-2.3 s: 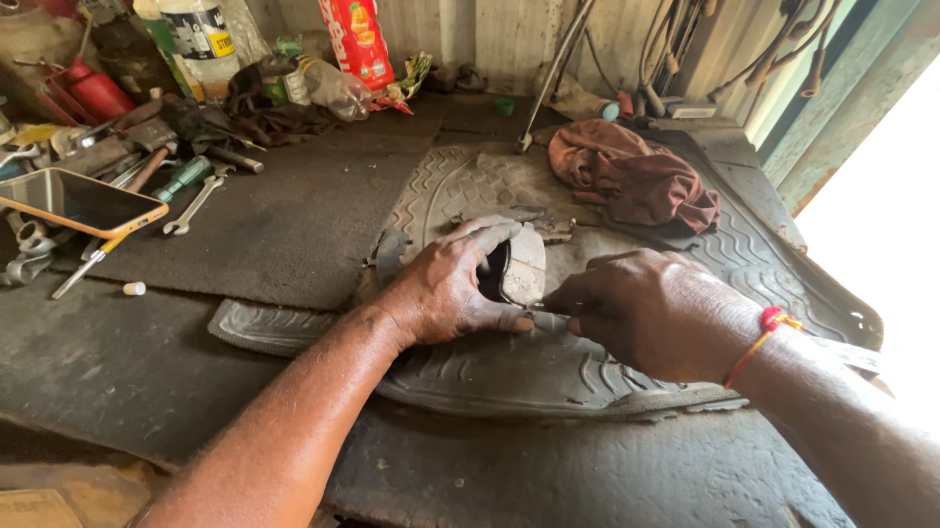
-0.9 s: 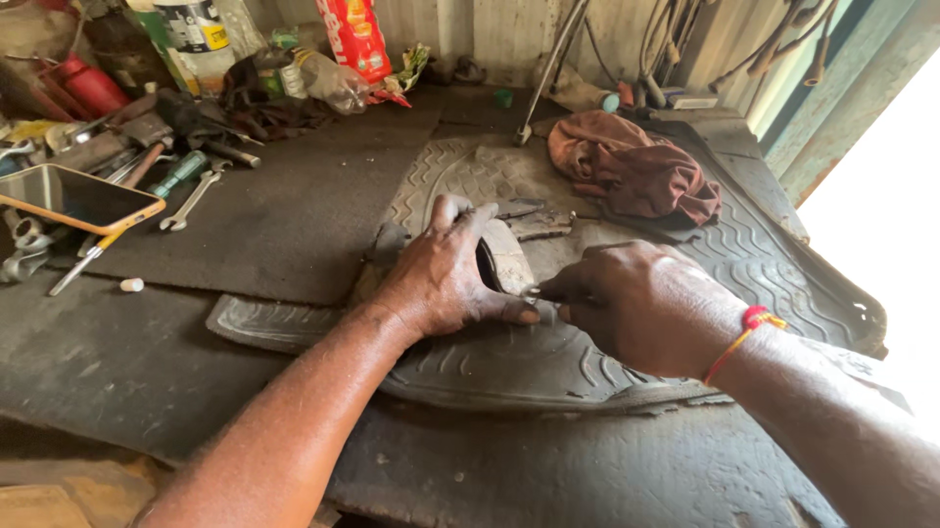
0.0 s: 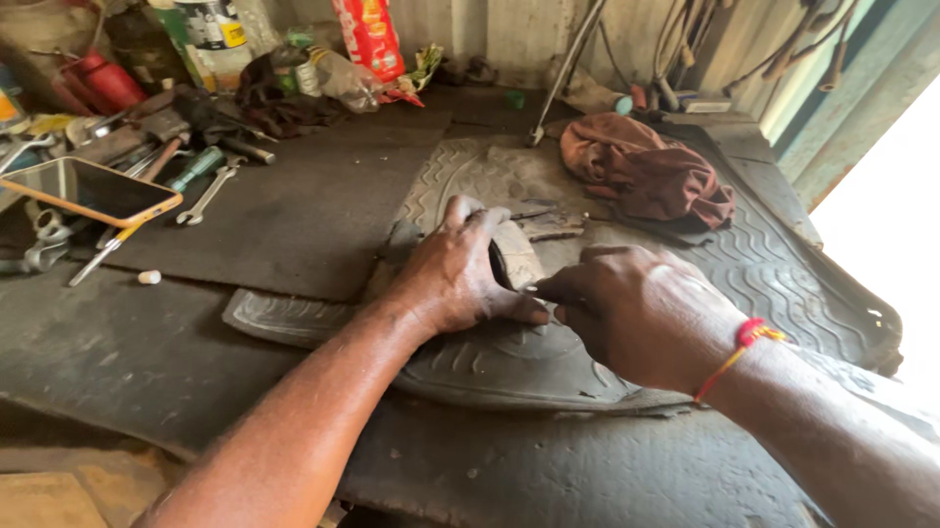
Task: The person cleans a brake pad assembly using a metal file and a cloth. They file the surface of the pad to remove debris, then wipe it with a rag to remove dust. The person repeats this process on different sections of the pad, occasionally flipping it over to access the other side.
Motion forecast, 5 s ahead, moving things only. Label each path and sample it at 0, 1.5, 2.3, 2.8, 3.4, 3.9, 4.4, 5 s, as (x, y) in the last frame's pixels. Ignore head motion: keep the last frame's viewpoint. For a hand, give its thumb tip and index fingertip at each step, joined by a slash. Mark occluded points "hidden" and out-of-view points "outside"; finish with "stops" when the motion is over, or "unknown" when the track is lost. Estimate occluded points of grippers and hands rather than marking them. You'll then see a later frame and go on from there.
grey brake pad: (514, 257) (512, 257) (512, 255) (518, 263) (525, 278) (528, 286) stops
long flat metal file: (532, 292) (531, 261) (540, 273) (542, 262) (552, 266) (558, 278) (551, 271) (544, 257)
left hand: (541, 325)/(501, 215) (534, 324)/(505, 218) (532, 323)/(497, 214) (535, 330)/(505, 220) (532, 344)/(517, 231) (533, 355)/(523, 237) (530, 351)/(525, 242) (532, 349)/(524, 214)
right hand: (556, 309)/(537, 283) (564, 283)/(549, 260) (569, 295)/(550, 271) (573, 286)/(554, 265) (573, 279)/(558, 259) (585, 294)/(568, 273) (576, 282)/(563, 263) (568, 271)/(559, 254)

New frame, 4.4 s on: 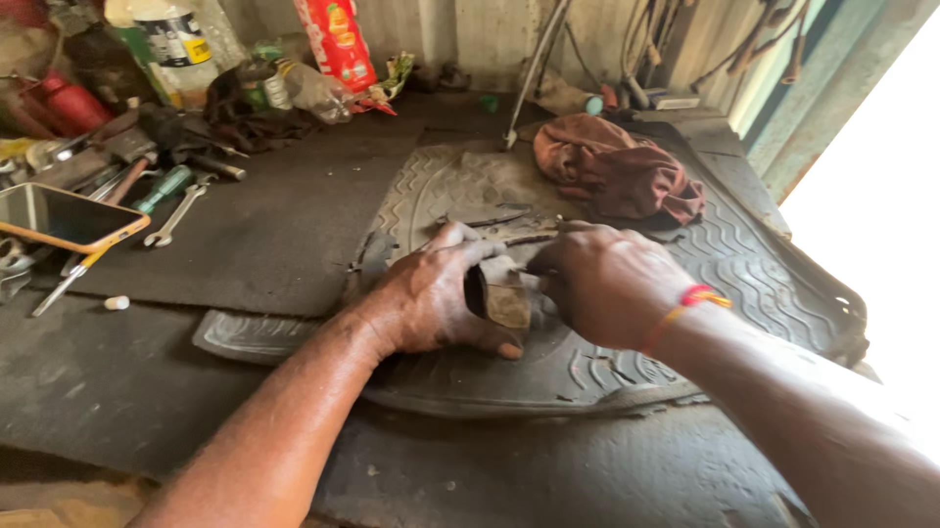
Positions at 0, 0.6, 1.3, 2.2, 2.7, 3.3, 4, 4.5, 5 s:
long flat metal file: (524, 277) (517, 264) (499, 273) (516, 252) (522, 258) (530, 266) (539, 259) (526, 273) (542, 257)
left hand: (507, 359)/(498, 249) (508, 357)/(495, 221) (508, 357)/(489, 206) (506, 355)/(494, 208) (514, 332)/(489, 243) (515, 326)/(484, 254) (510, 320)/(481, 244) (509, 316)/(478, 264) (512, 315)/(482, 267)
right hand: (549, 288)/(537, 268) (541, 277)/(532, 260) (522, 285)/(505, 269) (535, 268)/(526, 246) (558, 245)/(570, 235) (537, 259)/(546, 246) (535, 262)/(538, 251) (534, 259)/(533, 246) (558, 260)/(544, 238)

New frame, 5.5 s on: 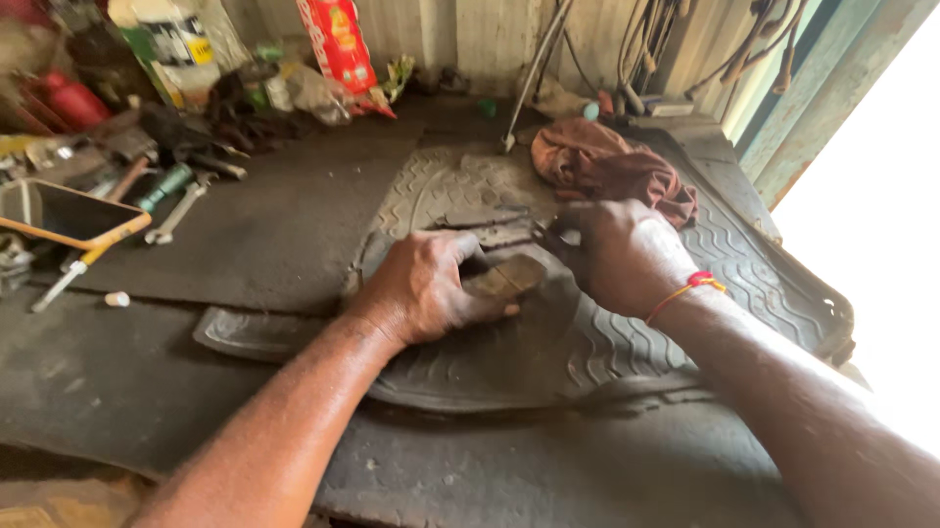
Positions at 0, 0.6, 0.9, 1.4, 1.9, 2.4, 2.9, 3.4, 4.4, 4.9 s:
grey brake pad: (504, 277) (496, 278) (499, 274) (491, 269) (497, 260) (500, 266) (501, 265) (493, 267) (472, 239) (495, 264)
long flat metal file: (546, 242) (592, 290) (619, 319) (672, 374) (672, 350) (637, 359) (587, 297) (548, 247) (544, 277) (550, 231)
left hand: (510, 308)/(485, 263) (509, 305)/(476, 266) (505, 308)/(471, 263) (509, 292)/(486, 265) (488, 282)/(476, 262) (491, 279)/(481, 266) (484, 286)/(468, 267) (489, 282)/(478, 248) (452, 218)/(454, 214) (507, 314)/(482, 201)
right hand: (546, 251)/(549, 238) (534, 253)/(527, 235) (532, 256)/(526, 241) (512, 263)/(521, 251) (547, 239)/(547, 221) (504, 261)/(515, 248) (548, 242)/(546, 221) (543, 243)/(553, 233) (568, 292)/(544, 262) (585, 249)/(570, 218)

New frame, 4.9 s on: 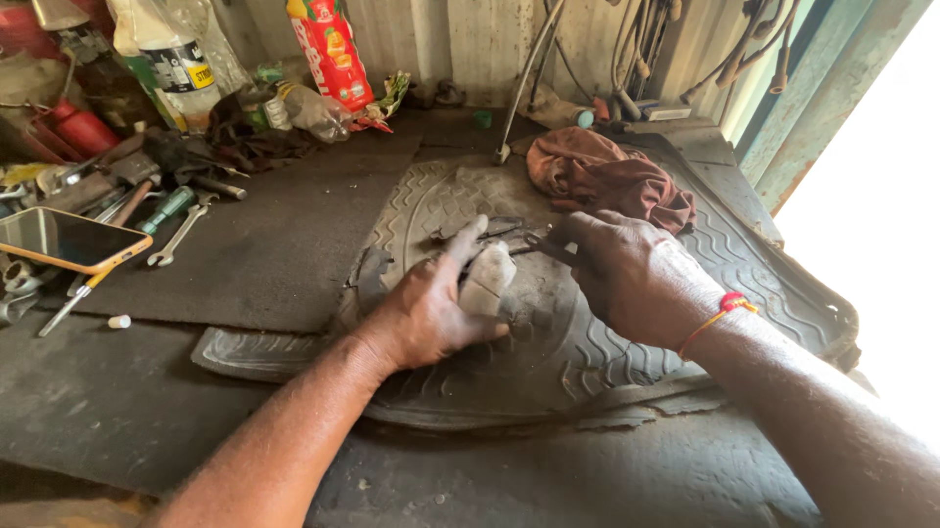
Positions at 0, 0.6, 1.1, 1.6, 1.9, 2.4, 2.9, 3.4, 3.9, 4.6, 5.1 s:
grey brake pad: (488, 280) (495, 288) (494, 285) (489, 291) (491, 293) (495, 297) (493, 296) (486, 285) (483, 289) (475, 290) (474, 294)
long flat metal file: (540, 246) hidden hidden (525, 251) (485, 295) (484, 297) (483, 300) (483, 303) (485, 305) (485, 295) (477, 300)
left hand: (500, 330)/(473, 217) (499, 331)/(468, 215) (497, 333)/(464, 213) (475, 357)/(483, 227) (479, 354)/(480, 228) (481, 357)/(480, 228) (482, 352)/(478, 224) (492, 340)/(481, 220) (492, 271)/(479, 224) (491, 262)/(482, 232) (481, 260)/(483, 234)
right hand: (575, 264)/(559, 233) (528, 301)/(507, 273) (537, 288)/(519, 260) (562, 285)/(547, 255) (533, 329)/(506, 296) (537, 297)/(516, 273) (539, 299)/(516, 270) (515, 329)/(495, 293) (507, 324)/(504, 291) stops

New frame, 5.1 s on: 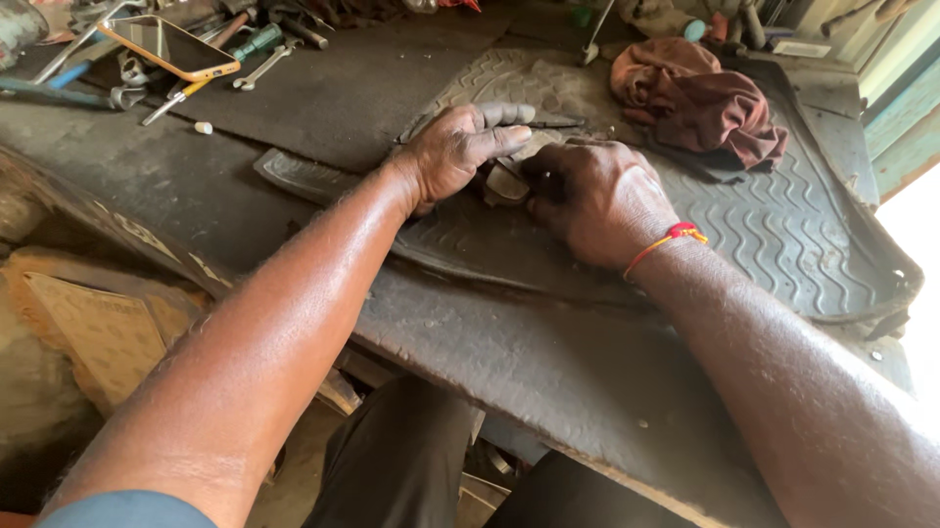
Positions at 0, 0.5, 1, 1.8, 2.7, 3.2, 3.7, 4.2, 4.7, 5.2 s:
grey brake pad: (511, 173) (511, 176) (509, 175) (516, 184) (518, 183) (520, 190) (520, 187) (513, 193) (516, 188) (521, 183)
long flat metal file: (510, 173) (510, 174) (510, 174) (782, 232) (762, 223) (738, 221) (743, 214) (725, 220) (714, 213) (710, 218)
left hand: (523, 133)/(536, 117) (522, 138)/(529, 120) (525, 137)/(533, 122) (536, 133)/(542, 148) (534, 134)/(531, 156) (539, 136)/(538, 158) (537, 135)/(531, 157) (537, 134)/(533, 151) stops
right hand: (532, 204)/(532, 170) (530, 205)/(529, 168) (529, 201)/(531, 171) (595, 172)/(598, 140) (567, 168)/(572, 153) (560, 162)/(563, 144) (563, 160)/(567, 138) (549, 163)/(556, 144) (536, 170)/(541, 153) (534, 180)/(536, 166)

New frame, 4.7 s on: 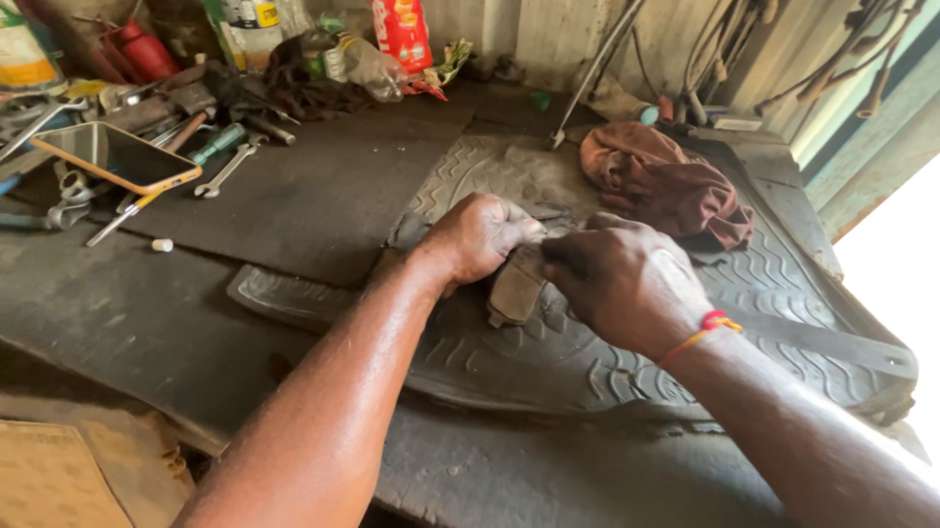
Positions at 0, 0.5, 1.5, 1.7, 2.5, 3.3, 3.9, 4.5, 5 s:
long flat metal file: (742, 320) (744, 329) (757, 338) (755, 325) (746, 334) (785, 329) (789, 289) (779, 286) (780, 284)
right hand: (550, 276)/(550, 255) (552, 288)/(549, 271) (554, 284)/(551, 266) (557, 286)/(554, 266) (547, 297)/(539, 277) (580, 287)/(572, 267) (601, 268)/(598, 238) (594, 273)/(586, 246) (595, 267)/(588, 244)

